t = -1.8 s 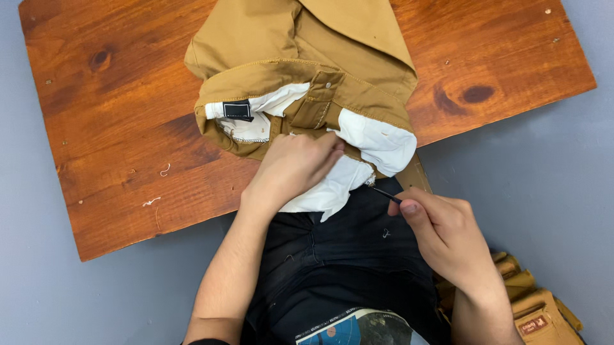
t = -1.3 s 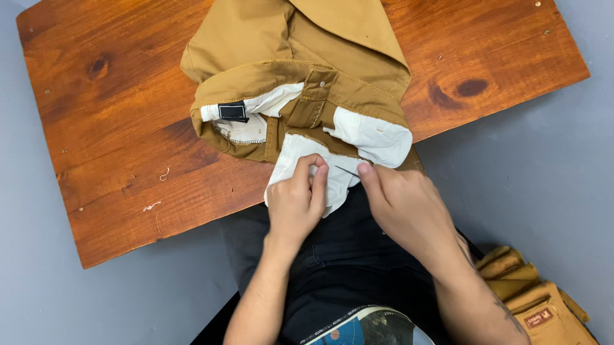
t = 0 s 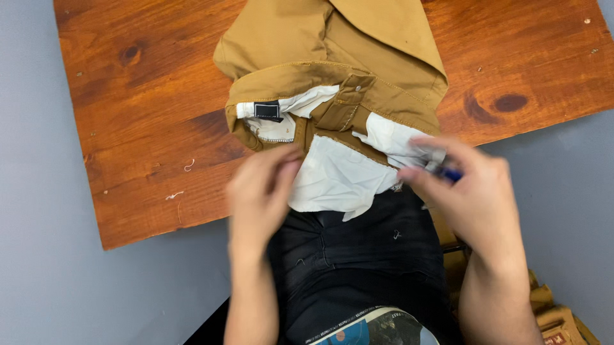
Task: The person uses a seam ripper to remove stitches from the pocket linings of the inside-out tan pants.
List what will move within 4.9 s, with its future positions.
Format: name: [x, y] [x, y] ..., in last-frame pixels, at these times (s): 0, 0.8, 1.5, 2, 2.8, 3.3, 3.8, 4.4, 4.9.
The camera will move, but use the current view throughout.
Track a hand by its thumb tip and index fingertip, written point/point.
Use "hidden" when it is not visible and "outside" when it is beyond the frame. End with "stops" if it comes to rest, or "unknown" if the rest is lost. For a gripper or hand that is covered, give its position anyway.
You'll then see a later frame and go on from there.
tan pants with white pocket linings: [336, 91] [331, 76] [350, 63] [351, 67] [285, 74] [292, 93] [291, 97] [293, 97] [286, 93]
blue-handled thread snips: [445, 172] [456, 63] [509, 67] [508, 78] [473, 91] [455, 186] [412, 174] outside [419, 129]
left hand: [294, 163]/[296, 149] [350, 114]/[354, 107] [338, 80]/[369, 64] [342, 174]/[369, 160] [286, 122]/[312, 118] [320, 175]/[320, 138] [325, 140]/[303, 56] [266, 86]/[235, 107] [355, 148]/[325, 84]
right hand: [400, 175]/[412, 146] [431, 53]/[435, 86] [490, 56]/[476, 84] [499, 62]/[480, 93] [438, 79]/[427, 106] [394, 162]/[413, 157] [374, 162]/[384, 155] [360, 21]/[364, 31] [372, 117]/[404, 103]

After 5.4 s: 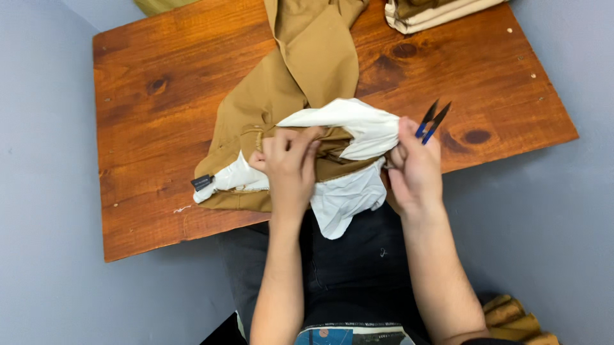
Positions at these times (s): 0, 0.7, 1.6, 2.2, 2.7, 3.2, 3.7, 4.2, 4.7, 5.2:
tan pants with white pocket linings: [302, 125] [323, 131] [300, 136] [298, 141] [294, 130] [300, 121] [293, 128] [286, 135] [281, 137] [284, 142]
blue-handled thread snips: [431, 125] [446, 113] [392, 97] [391, 120] [362, 184] [379, 197] [351, 169] [363, 169] [358, 177] [372, 155]
left hand: [318, 141]/[321, 131] [299, 123]/[307, 133] [326, 175]/[337, 171] [319, 151]/[335, 138] [298, 118]/[319, 137] [316, 142]/[297, 117] [312, 173]/[321, 168] [322, 175]/[319, 181] [300, 177]/[307, 191] [266, 184]/[243, 169]
right hand: [402, 118]/[400, 137] [420, 90]/[426, 135] [364, 95]/[383, 125] [359, 123]/[380, 144] [336, 164]/[339, 151] [360, 163]/[353, 163] [326, 170]/[334, 153] [332, 172]/[327, 173] [329, 183]/[328, 175] [345, 156]/[350, 173]

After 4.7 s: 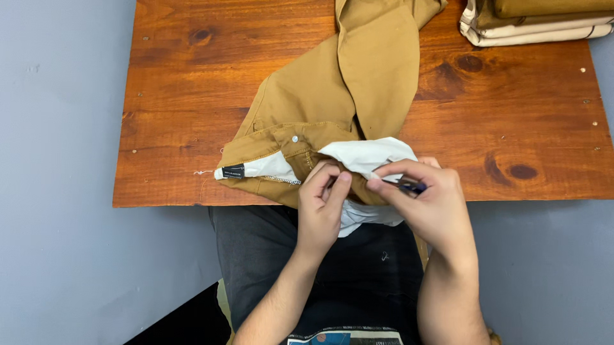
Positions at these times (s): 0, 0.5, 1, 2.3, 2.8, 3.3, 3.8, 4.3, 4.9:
tan pants with white pocket linings: [336, 125] [336, 130] [326, 117] [342, 119] [346, 118] [346, 121] [344, 121] [347, 126] [348, 124]
blue-handled thread snips: [408, 186] [429, 166] [431, 138] [349, 159] [401, 118] [409, 109] [394, 94] [406, 183] [377, 152]
left hand: [346, 171]/[349, 187] [307, 169]/[284, 147] [294, 105]/[287, 108] [330, 148]/[313, 136] [284, 122]/[293, 129] [355, 150]/[343, 149] [346, 150]/[353, 161] [356, 140]/[353, 151] [344, 141]/[352, 142]
right hand: [374, 184]/[376, 176] [396, 160]/[399, 179] [402, 104]/[411, 119] [338, 162]/[352, 129] [381, 116]/[393, 141] [377, 109]/[390, 137] [370, 92]/[367, 92] [423, 176]/[392, 196] [374, 137]/[393, 181]

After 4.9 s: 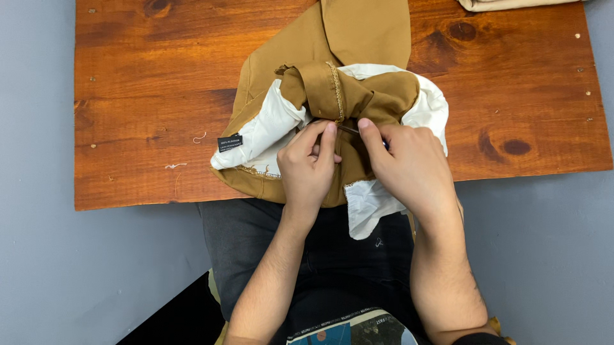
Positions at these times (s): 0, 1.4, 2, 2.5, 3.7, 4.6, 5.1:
tan pants with white pocket linings: [334, 105] [332, 110] [335, 108] [338, 109] [333, 114] [346, 92] [343, 98]
blue-handled thread snips: [366, 136] [364, 133] [366, 136] [375, 140] [363, 137] [366, 119] [356, 126]
left hand: [330, 125]/[338, 126] [331, 133]/[334, 132] [96, 185]/[32, 165] [347, 124]/[342, 134] [335, 140]/[339, 151] [330, 111]/[332, 105] [313, 106]/[321, 117]
right hand: [362, 120]/[384, 167] [360, 121]/[382, 158] [375, 124]/[388, 161] [386, 130]/[383, 169] [367, 129]/[395, 162] [345, 117]/[357, 104] [338, 122]/[336, 115]

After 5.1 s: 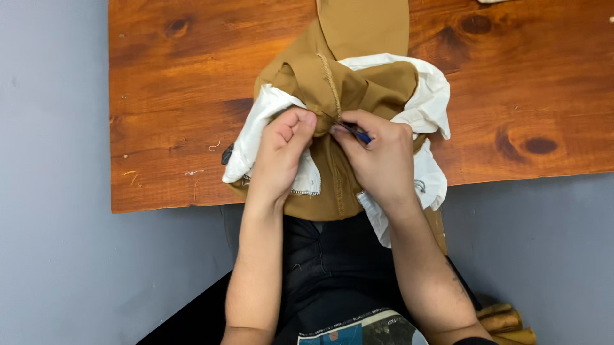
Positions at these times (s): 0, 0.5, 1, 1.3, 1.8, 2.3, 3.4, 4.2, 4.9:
tan pants with white pocket linings: [341, 105] [334, 119] [334, 120] [333, 122] [333, 121] [333, 118] [341, 113] [345, 110] [342, 118]
blue-handled thread snips: [355, 132] [358, 132] [360, 132] [360, 134] [361, 129] [355, 131] [367, 121] [361, 118] [374, 137]
left hand: [312, 115]/[321, 125] [329, 136]/[323, 124] [325, 147]/[320, 144] [333, 135]/[326, 141] [320, 141]/[321, 145] [267, 123]/[282, 114] [207, 181]/[209, 148] [287, 162]/[286, 155] [321, 146]/[326, 143]
right hand: [338, 129]/[335, 123] [340, 134]/[330, 125] [341, 134]/[333, 130] [337, 135]/[332, 132] [335, 130]/[332, 131] [333, 131]/[330, 134] [347, 125]/[345, 126] [337, 123]/[342, 119] [370, 140]/[381, 158]

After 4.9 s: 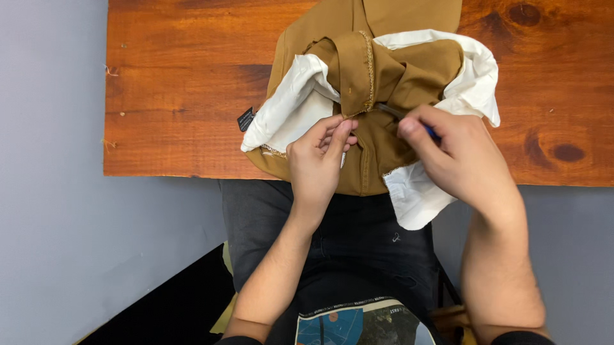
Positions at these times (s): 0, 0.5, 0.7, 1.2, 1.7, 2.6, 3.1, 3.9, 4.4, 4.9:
blue-handled thread snips: [408, 121] [382, 131] [378, 131] [379, 132] [408, 134] [375, 144] [373, 143] [396, 159] [398, 150] [385, 137]
left hand: [347, 124]/[351, 122] [342, 129]/[344, 126] [343, 131]/[343, 129] [343, 136]/[344, 134] [149, 128]/[153, 119] [336, 132]/[335, 129] [334, 134]/[332, 132] [334, 141]/[323, 114] [354, 124]/[356, 124] [346, 125]/[348, 127]
right hand: [404, 123]/[412, 145] [367, 123]/[393, 151] [362, 121]/[394, 153] [362, 122]/[397, 154] [423, 135]/[410, 167] [366, 131]/[380, 168] [366, 130]/[374, 163] [408, 156]/[403, 191] [414, 149]/[403, 184] [394, 135]/[392, 171]

